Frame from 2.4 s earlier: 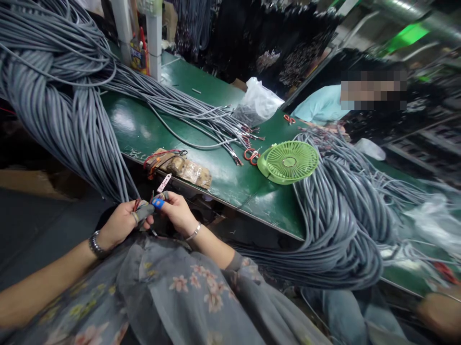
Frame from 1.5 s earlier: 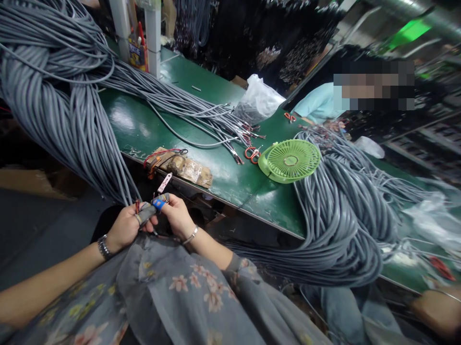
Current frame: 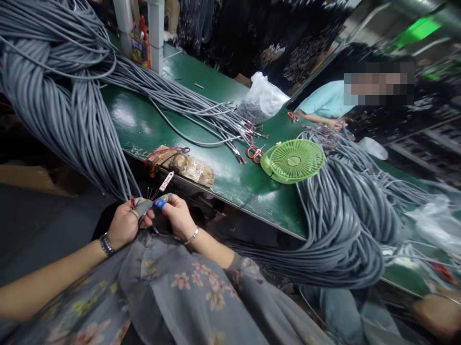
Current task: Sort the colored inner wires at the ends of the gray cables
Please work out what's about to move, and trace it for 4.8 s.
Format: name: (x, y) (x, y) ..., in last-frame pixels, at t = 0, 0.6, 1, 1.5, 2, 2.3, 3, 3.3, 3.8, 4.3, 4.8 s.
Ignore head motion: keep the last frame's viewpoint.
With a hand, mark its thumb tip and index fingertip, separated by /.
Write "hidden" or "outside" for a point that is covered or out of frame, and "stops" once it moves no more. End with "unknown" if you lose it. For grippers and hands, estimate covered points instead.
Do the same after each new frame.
left hand: (155, 204)/(150, 212) (151, 204)/(146, 210) (154, 205)/(148, 211) (155, 206)/(148, 212) (155, 205)/(147, 211) (155, 199)/(151, 207) (160, 201)/(152, 209) (159, 207)/(150, 214) (159, 199)/(151, 206) (162, 203)/(152, 211) (164, 202)/(153, 208)
right hand: (153, 201)/(159, 203) (147, 208)/(158, 213) (155, 196)/(162, 201) (149, 202)/(156, 203) (173, 180)/(168, 190) (163, 171)/(159, 182) (172, 166)/(159, 177) (173, 168)/(160, 179) (171, 168)/(161, 180) (175, 168)/(160, 178) (166, 170)/(161, 179)

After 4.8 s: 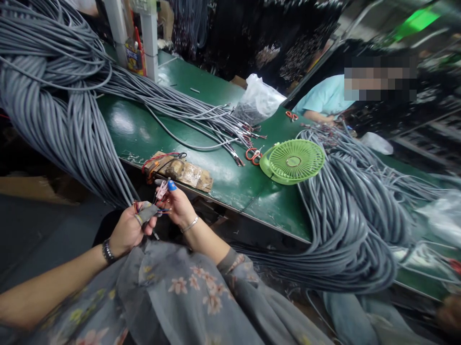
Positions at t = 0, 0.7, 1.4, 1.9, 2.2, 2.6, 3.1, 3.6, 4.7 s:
right hand: (164, 177)/(159, 186) (166, 176)/(158, 186) (169, 175)/(157, 187) (168, 173)/(159, 183) (165, 176)/(160, 184) (166, 176)/(161, 186) (167, 173)/(159, 185) (172, 174)/(159, 187) (163, 195)/(169, 203)

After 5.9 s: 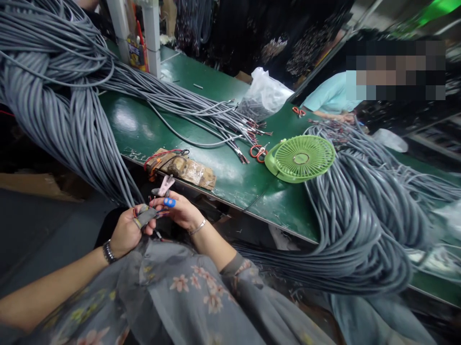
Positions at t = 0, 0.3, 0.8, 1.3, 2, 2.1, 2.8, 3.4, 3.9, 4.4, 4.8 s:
left hand: (157, 213)/(151, 221) (158, 216)/(153, 223) (158, 210)/(152, 215) (164, 205)/(152, 213) (161, 216)/(154, 225) (162, 219)/(156, 227) (167, 215)/(159, 225) (158, 210)/(157, 221) (162, 215)/(157, 224) (160, 212)/(156, 221) (163, 218)/(158, 225)
right hand: (160, 198)/(155, 197) (151, 209)/(158, 198) (172, 181)/(166, 194) (170, 168)/(157, 183) (163, 194)/(165, 210) (162, 206)/(166, 212) (161, 211)/(166, 211) (152, 205)/(159, 207) (146, 209)/(157, 209) (150, 209)/(160, 211) (156, 201)/(161, 207)

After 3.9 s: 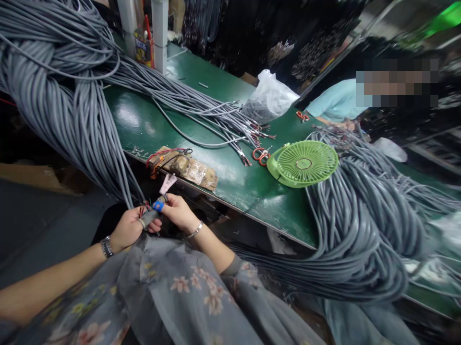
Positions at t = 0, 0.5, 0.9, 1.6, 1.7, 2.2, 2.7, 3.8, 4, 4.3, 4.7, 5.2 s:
gray cable end with colored inner wires: (147, 212) (145, 211) (148, 213) (149, 213) (150, 213) (145, 211) (144, 208) (149, 202) (149, 202) (149, 204) (145, 204) (146, 201)
left hand: (163, 213)/(156, 222) (161, 210)/(156, 219) (163, 216)/(157, 222) (165, 216)/(157, 223) (166, 218)/(157, 224) (159, 211)/(152, 218) (158, 209)/(149, 215) (155, 204)/(154, 209) (157, 204)/(153, 211) (159, 207)/(152, 214) (155, 206)/(151, 213) (155, 202)/(154, 210)
right hand: (147, 206)/(158, 206) (151, 206)/(161, 208) (157, 198)/(162, 204) (153, 206)/(160, 208) (154, 203)/(161, 206) (152, 206)/(158, 206) (160, 200)/(164, 206) (170, 167)/(158, 181) (170, 165)/(159, 180) (174, 167)/(159, 183) (169, 170)/(162, 182) (168, 170)/(162, 183)

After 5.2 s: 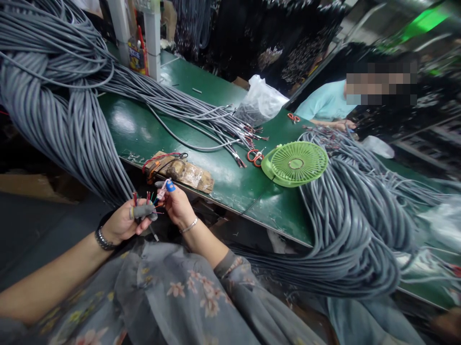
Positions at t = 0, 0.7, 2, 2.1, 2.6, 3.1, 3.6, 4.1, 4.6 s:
left hand: (153, 207)/(152, 216) (159, 209)/(153, 217) (163, 210)/(156, 218) (162, 211)/(156, 219) (157, 210)/(150, 213) (158, 207)/(153, 211) (159, 215)/(151, 219) (159, 217)/(153, 224) (164, 210)/(158, 215)
right hand: (164, 176)/(159, 189) (164, 176)/(161, 188) (165, 176)/(160, 187) (167, 176)/(161, 188) (166, 177)/(160, 188) (167, 172)/(158, 184) (160, 201)/(158, 205) (158, 199)/(159, 209) (166, 175)/(161, 190)

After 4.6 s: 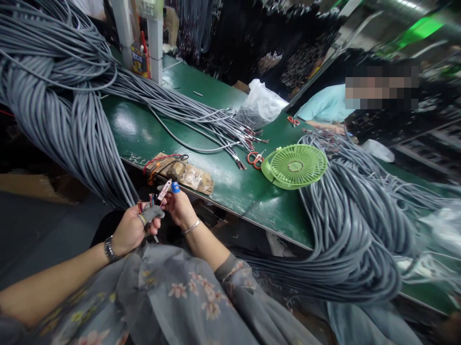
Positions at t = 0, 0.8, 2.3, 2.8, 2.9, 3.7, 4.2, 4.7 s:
left hand: (164, 210)/(158, 216) (163, 211)/(157, 217) (160, 208)/(153, 213) (158, 212)/(153, 216) (156, 213)/(151, 215) (156, 207)/(151, 211) (156, 209)/(150, 213) (154, 210)/(149, 212)

